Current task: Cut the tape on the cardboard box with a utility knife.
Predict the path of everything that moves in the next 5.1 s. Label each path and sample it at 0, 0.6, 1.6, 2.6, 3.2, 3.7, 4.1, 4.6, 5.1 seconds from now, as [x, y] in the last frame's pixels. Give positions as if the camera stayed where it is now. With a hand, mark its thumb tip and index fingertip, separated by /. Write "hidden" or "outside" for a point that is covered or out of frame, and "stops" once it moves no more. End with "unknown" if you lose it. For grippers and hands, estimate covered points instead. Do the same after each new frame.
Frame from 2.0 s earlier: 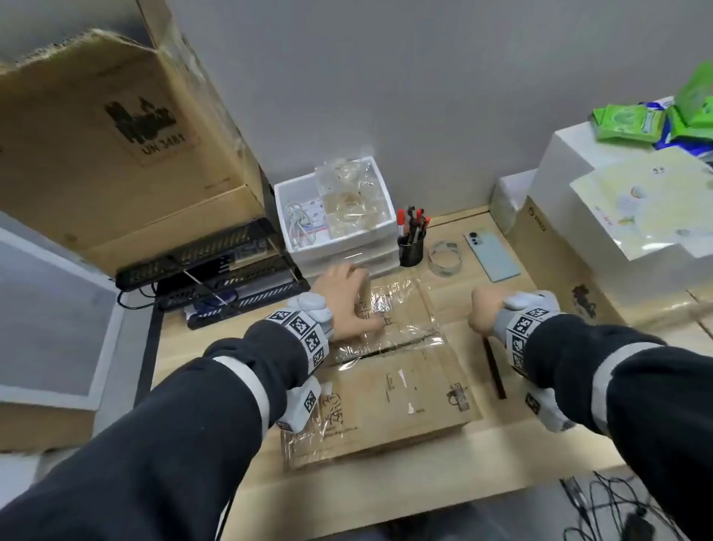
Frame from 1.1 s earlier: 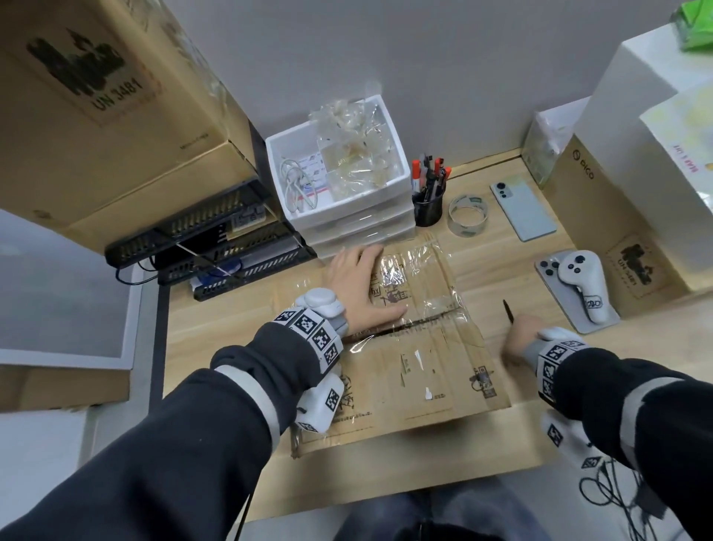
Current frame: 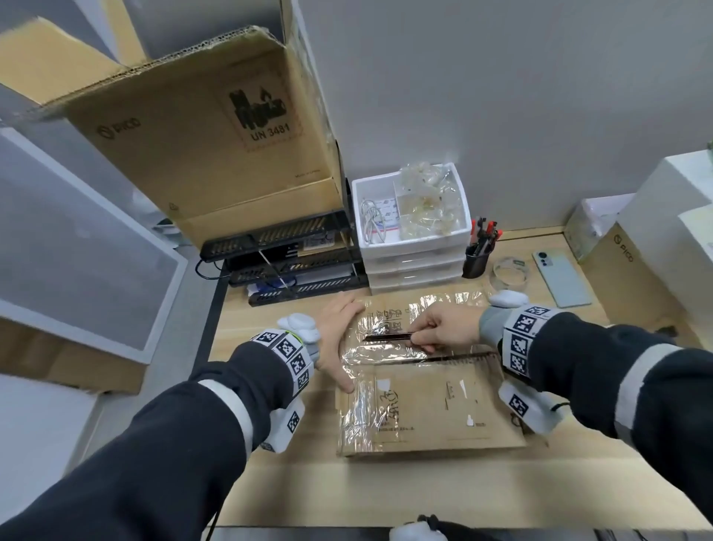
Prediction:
slim black utility knife: [399, 337] [383, 352] [385, 358] [428, 357] [441, 356] [444, 355] [457, 352] [482, 349] [490, 348]
left hand: [363, 393]/[362, 302] [358, 387]/[363, 301] [357, 389]/[362, 301] [379, 395]/[362, 312] [397, 399]/[399, 310] [406, 401]/[409, 305] [409, 402]/[411, 306] [443, 399]/[443, 312] [446, 395]/[444, 310]
right hand: [410, 339]/[428, 350] [395, 351]/[397, 363] [397, 358]/[401, 364] [436, 355]/[447, 363] [449, 353]/[463, 362] [452, 352]/[450, 356] [466, 351]/[482, 359] [487, 350]/[503, 357] [498, 344]/[510, 353]

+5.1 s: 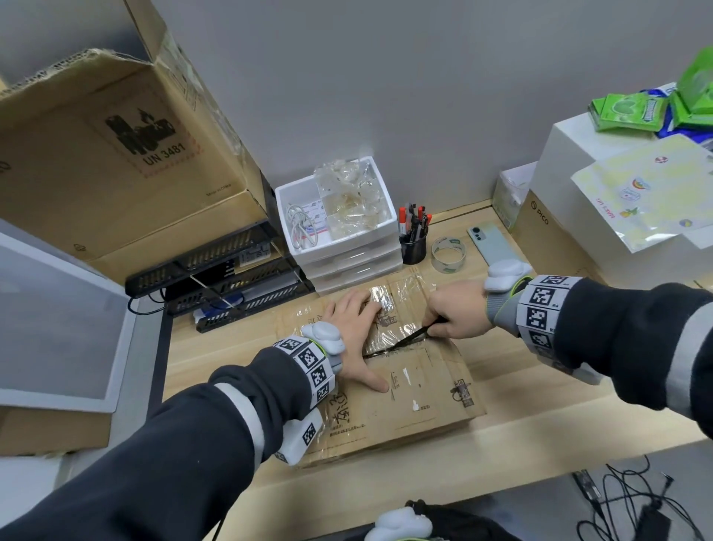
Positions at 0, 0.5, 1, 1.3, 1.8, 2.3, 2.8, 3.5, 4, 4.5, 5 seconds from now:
small taped cardboard box: [379, 368] [379, 368] [379, 368] [379, 368] [379, 368] [379, 368] [379, 367] [344, 377] stops
slim black utility knife: [420, 334] [439, 326] [462, 315] [475, 312] [473, 288] [437, 283] [444, 286] [406, 293] [427, 317] [421, 314] [424, 324]
left hand: [389, 387]/[380, 303] [391, 386]/[380, 302] [390, 386]/[380, 301] [391, 385]/[379, 301] [368, 355]/[361, 300] [364, 362]/[364, 302] [367, 363]/[357, 307] [361, 363]/[342, 304] [367, 353]/[350, 311] [366, 350]/[348, 311] [367, 348]/[348, 308]
right hand: [431, 327]/[444, 333] [448, 321]/[455, 328] [473, 310]/[469, 313] [485, 309]/[477, 310] [487, 287]/[497, 296] [451, 286]/[460, 298] [444, 308]/[451, 309] [395, 332]/[407, 314] [436, 312]/[447, 330] [432, 312]/[442, 329] [434, 320]/[450, 335]

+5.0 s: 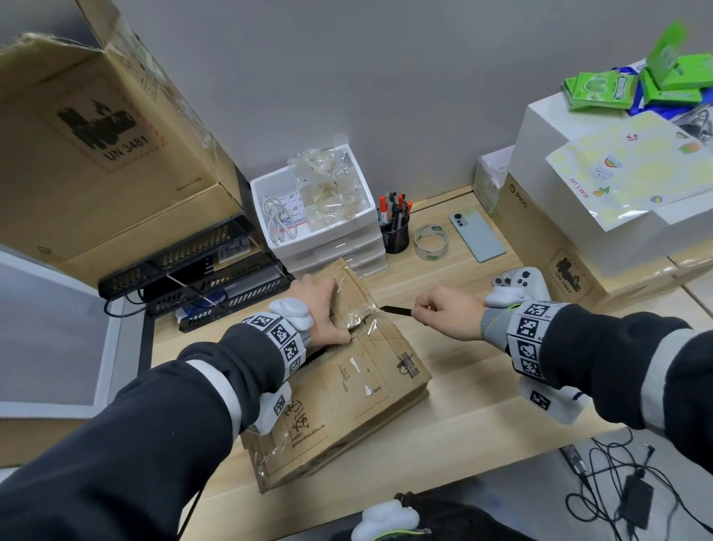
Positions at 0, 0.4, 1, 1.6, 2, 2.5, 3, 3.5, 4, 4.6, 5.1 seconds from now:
small taped cardboard box: [328, 368] [328, 368] [330, 368] [330, 369] [332, 370] [339, 379] [338, 377] [337, 377] [333, 374] [338, 371] [351, 374]
slim black utility knife: [405, 312] [408, 314] [417, 325] [434, 306] [402, 302] [401, 270] [395, 264] [392, 260] [405, 260] [385, 292] [365, 276]
left hand: [350, 339]/[329, 300] [361, 339]/[331, 295] [368, 345]/[329, 290] [349, 346]/[324, 290] [344, 345]/[321, 299] [346, 332]/[314, 299] [345, 332]/[313, 300] [348, 333]/[314, 299] [337, 323]/[288, 296] [305, 317]/[272, 303] [283, 330]/[267, 348]
right hand: [416, 308]/[432, 322] [419, 310]/[436, 326] [427, 322]/[447, 335] [421, 316]/[446, 327] [381, 333]/[404, 322] [379, 305]/[405, 293] [380, 302]/[395, 285] [383, 296]/[390, 281] [392, 288]/[409, 285] [380, 323]/[399, 312] [368, 307]/[377, 293]

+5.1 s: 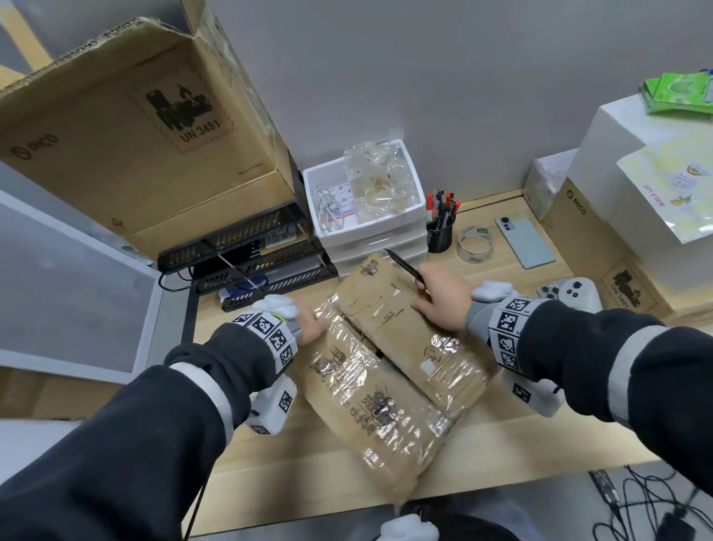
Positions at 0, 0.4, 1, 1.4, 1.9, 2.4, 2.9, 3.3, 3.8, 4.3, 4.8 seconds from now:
small taped cardboard box: [390, 366] [402, 340] [395, 318] [395, 317] [393, 317] [392, 317] [403, 316] [402, 314] [404, 317] stops
slim black utility knife: [411, 271] [395, 286] [393, 299] [393, 300] [394, 299] [401, 276] [470, 252] [483, 267] [486, 274] [496, 287] [505, 298]
left hand: [326, 316]/[308, 332] [330, 346]/[320, 368] [368, 311]/[358, 305] [364, 299]/[358, 300] [374, 300]/[364, 304] [343, 305]/[335, 311] [345, 294]/[348, 303] [378, 291]/[371, 299] [409, 308]/[387, 271] [408, 315]/[386, 278] [412, 317]/[389, 275]
right hand: [412, 302]/[423, 288] [409, 300]/[416, 299] [405, 311]/[413, 313] [408, 315]/[415, 316] [407, 316]/[416, 315] [403, 278]/[418, 292] [481, 252]/[483, 266] [501, 268]/[498, 285] [502, 275]/[499, 290] [512, 289]/[512, 307] [522, 298]/[524, 316]

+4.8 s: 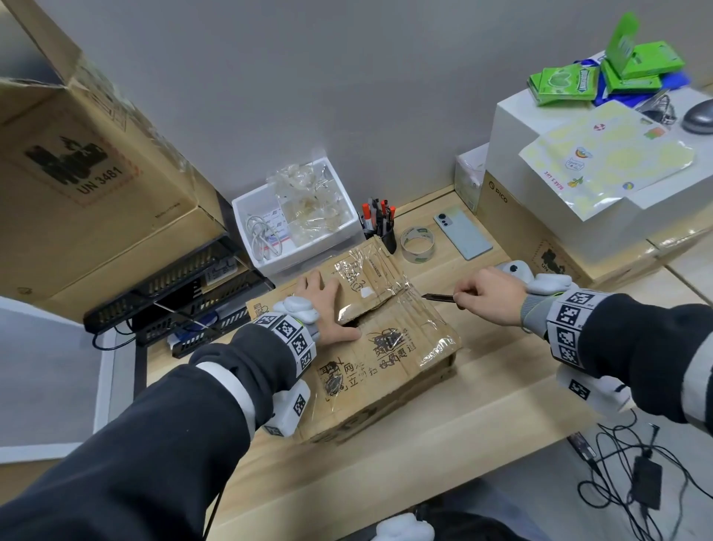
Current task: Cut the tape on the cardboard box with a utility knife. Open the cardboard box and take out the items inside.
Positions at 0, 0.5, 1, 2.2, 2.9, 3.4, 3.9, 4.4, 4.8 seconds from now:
small taped cardboard box: [355, 337] [353, 337] [353, 337] [355, 336] [356, 337] [361, 334] [356, 336] [357, 352] [345, 352]
slim black utility knife: [444, 298] [446, 291] [431, 282] [440, 295] [445, 316] [450, 320] stops
left hand: [361, 333]/[334, 293] [356, 326]/[331, 286] [355, 327]/[329, 291] [352, 331]/[329, 270] [346, 330]/[327, 269] [349, 332]/[327, 276] [345, 327]/[330, 282] [331, 321]/[316, 288] [294, 285]/[268, 312]
right hand: [460, 295]/[466, 312] [460, 288]/[465, 303] [443, 281]/[445, 296] [457, 311]/[436, 301] [449, 319]/[449, 316] [433, 284]/[430, 290] [406, 255]/[402, 261] [388, 297]/[384, 292] [390, 321]/[370, 303]

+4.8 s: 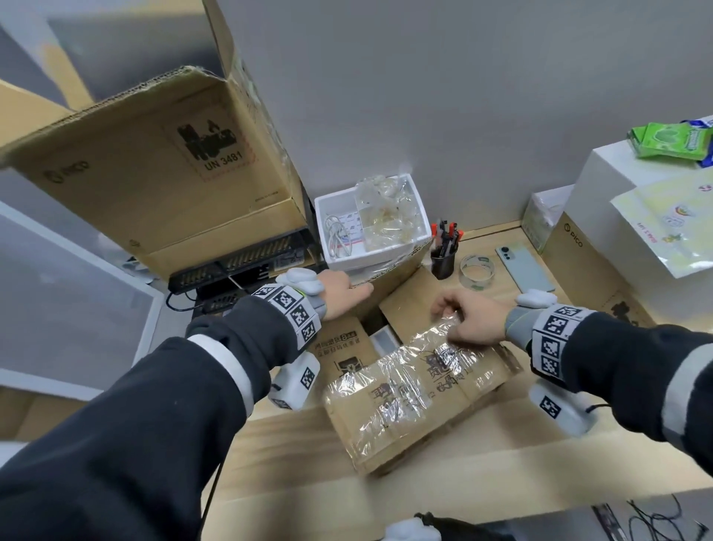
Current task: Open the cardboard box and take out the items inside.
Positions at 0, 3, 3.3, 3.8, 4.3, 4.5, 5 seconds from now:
small taped cardboard box: [403, 357] [369, 376] [401, 397] [419, 404] stops
left hand: [366, 285]/[339, 304] [308, 336]/[301, 334] [316, 341]/[302, 341] [329, 377]/[331, 339] [344, 373]/[332, 323] [354, 380]/[333, 331] [343, 349]/[323, 334]
right hand: [451, 337]/[434, 316] [453, 346]/[461, 360] [474, 342]/[484, 354] [473, 333]/[484, 340] [457, 378]/[432, 289] [456, 388]/[435, 311] [448, 330]/[428, 297]

